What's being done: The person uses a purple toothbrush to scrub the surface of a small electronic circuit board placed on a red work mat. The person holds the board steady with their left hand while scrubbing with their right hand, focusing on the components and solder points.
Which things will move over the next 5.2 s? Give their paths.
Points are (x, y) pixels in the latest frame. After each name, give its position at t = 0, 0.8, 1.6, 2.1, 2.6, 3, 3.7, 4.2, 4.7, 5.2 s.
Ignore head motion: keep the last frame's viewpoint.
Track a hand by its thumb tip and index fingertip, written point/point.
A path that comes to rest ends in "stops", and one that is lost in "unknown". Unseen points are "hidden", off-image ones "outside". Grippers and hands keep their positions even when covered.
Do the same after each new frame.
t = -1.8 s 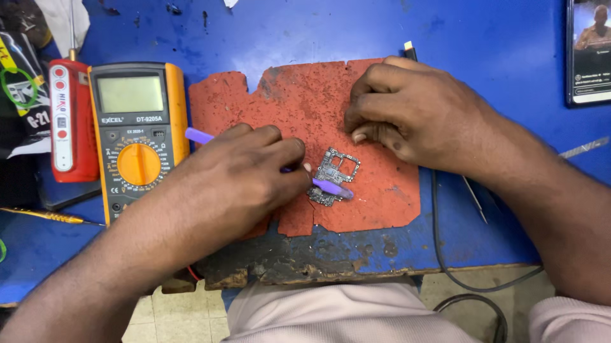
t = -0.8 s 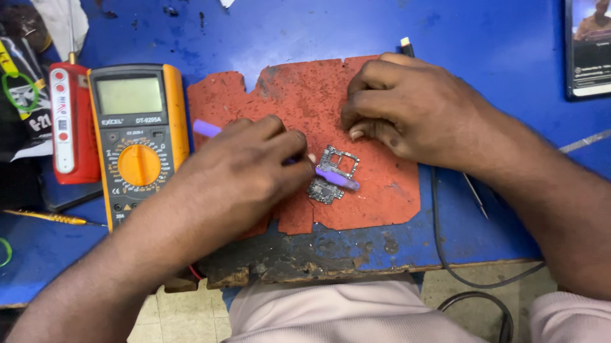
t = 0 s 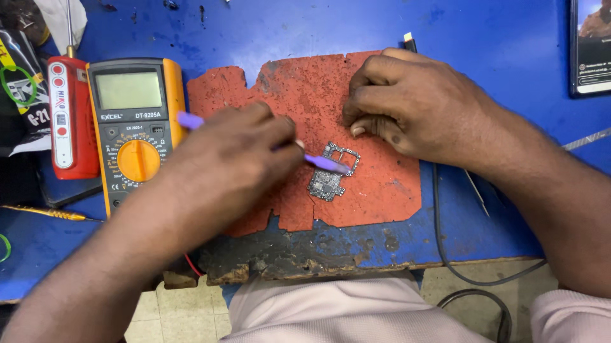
purple toothbrush: (264, 145) (273, 154) (264, 148) (261, 144) (276, 156) (280, 158) (268, 149) (272, 158) (254, 147) (273, 162)
left hand: (274, 174)/(290, 162) (274, 182)/(291, 167) (273, 175)/(284, 167) (263, 176)/(276, 171) (275, 184)/(285, 173) (284, 184)/(292, 175) (280, 182)/(297, 169) (266, 190)/(277, 182) (269, 184)/(288, 171) (277, 192)/(291, 181)

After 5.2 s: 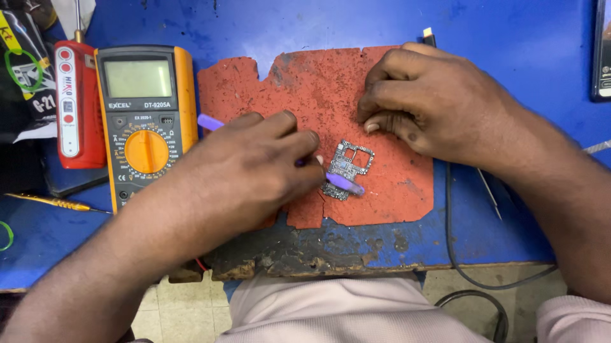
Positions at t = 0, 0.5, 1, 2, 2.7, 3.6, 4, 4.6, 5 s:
purple toothbrush: (282, 155) (270, 132) (283, 147) (291, 148) (281, 145) (287, 147) (275, 142) (267, 140) (270, 147)
left hand: (285, 187)/(300, 176) (278, 173)/(297, 159) (288, 177)/(300, 162) (294, 180)/(311, 163) (287, 177)/(303, 164) (293, 178)/(312, 164) (281, 172)/(298, 162) (277, 173)/(302, 160) (285, 177)/(302, 164)

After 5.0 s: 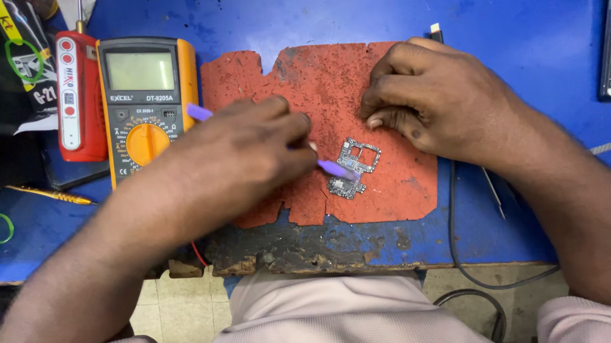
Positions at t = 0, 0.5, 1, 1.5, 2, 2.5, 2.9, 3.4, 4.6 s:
purple toothbrush: (273, 144) (289, 160) (274, 143) (290, 153) (285, 145) (289, 143) (283, 136) (286, 143) (292, 157)
left hand: (288, 174)/(306, 161) (294, 189)/(302, 178) (279, 175)/(297, 163) (293, 184)/(310, 169) (290, 177)/(305, 165) (291, 178)/(310, 164) (291, 170)/(317, 152) (298, 177)/(316, 160) (291, 188)/(306, 175)

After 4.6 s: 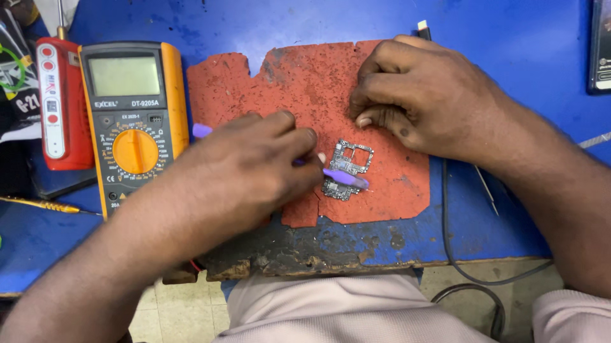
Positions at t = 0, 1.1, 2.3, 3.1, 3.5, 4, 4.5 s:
purple toothbrush: (281, 157) (260, 146) (265, 122) (251, 104) (294, 99) (291, 112) (297, 120)
left hand: (280, 189)/(295, 175) (274, 184)/(289, 169) (255, 159)/(280, 143) (270, 138)/(276, 132) (321, 132)/(322, 125) (316, 143)/(315, 132) (325, 146)/(342, 127)
right hand: (362, 124)/(358, 112) (362, 123)/(358, 109) (364, 122)/(358, 112) (363, 120)/(358, 109) (363, 116)/(370, 97) (362, 123)/(362, 111) (365, 124)/(362, 107)

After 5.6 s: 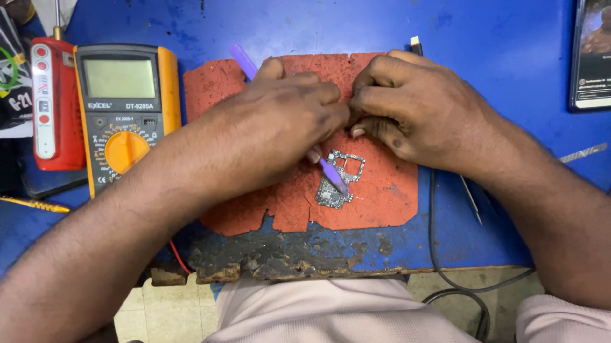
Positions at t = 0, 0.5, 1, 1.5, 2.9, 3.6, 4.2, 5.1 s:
purple toothbrush: (290, 120) (279, 103) (277, 102) (293, 131) (289, 124) (286, 128) (289, 140) (287, 132)
left hand: (308, 142)/(319, 125) (307, 134)/(328, 114) (303, 137)/(315, 122) (314, 153)/(334, 132) (318, 142)/(325, 131) (305, 150)/(313, 136) (318, 157)/(327, 144) (311, 156)/(316, 143)

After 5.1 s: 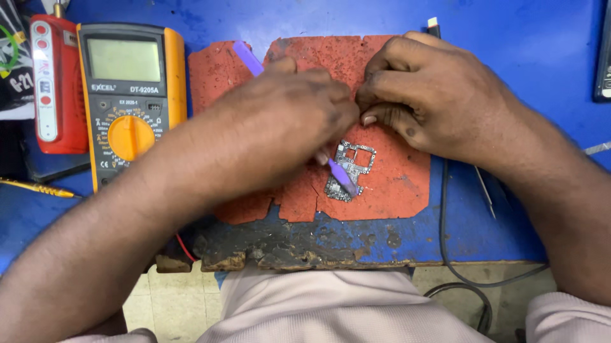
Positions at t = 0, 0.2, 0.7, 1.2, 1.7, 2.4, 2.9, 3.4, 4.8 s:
purple toothbrush: (296, 119) (289, 106) (287, 104) (293, 122) (286, 125) (287, 146) (270, 128) (275, 143) (251, 72)
left hand: (320, 145)/(326, 131) (319, 138)/(323, 124) (318, 142)/(328, 123) (324, 150)/(329, 127) (318, 136)/(327, 127) (322, 159)/(335, 154) (322, 152)/(323, 150) (310, 152)/(312, 148) (281, 91)/(290, 88)

